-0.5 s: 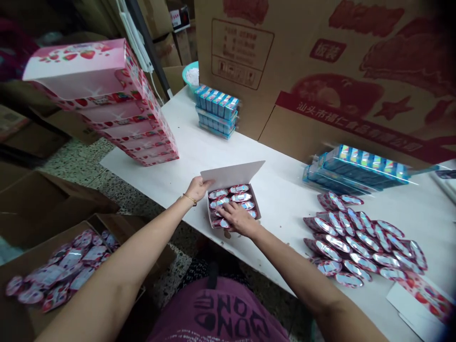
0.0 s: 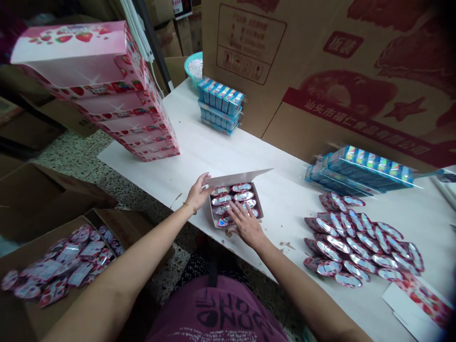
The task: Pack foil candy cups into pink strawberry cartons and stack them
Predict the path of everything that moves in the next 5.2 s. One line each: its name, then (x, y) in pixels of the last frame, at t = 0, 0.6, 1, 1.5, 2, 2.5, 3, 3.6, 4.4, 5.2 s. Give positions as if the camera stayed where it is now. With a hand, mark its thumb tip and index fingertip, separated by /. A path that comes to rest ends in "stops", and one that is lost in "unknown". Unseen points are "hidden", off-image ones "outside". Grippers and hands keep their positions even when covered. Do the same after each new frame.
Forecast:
pink strawberry carton: (236, 201) (235, 202) (235, 201) (235, 201) (238, 211) (235, 207) (238, 212) (238, 209) (238, 210) (235, 204)
left hand: (214, 187)/(209, 175) (215, 206)/(210, 195) (215, 203)/(213, 193) (215, 200)/(207, 187) (225, 210)/(222, 194) (230, 229)/(228, 205) (219, 236)/(213, 229) (218, 226)/(215, 226) (226, 229)/(215, 207) (229, 227)/(230, 204)
right hand: (226, 230)/(223, 208) (225, 225)/(223, 224) (256, 194)/(250, 185) (252, 191)/(253, 177) (243, 200)/(242, 191) (248, 226)/(239, 205) (262, 229)/(261, 226) (259, 220)/(260, 220) (255, 226)/(258, 207) (249, 221)/(239, 208)

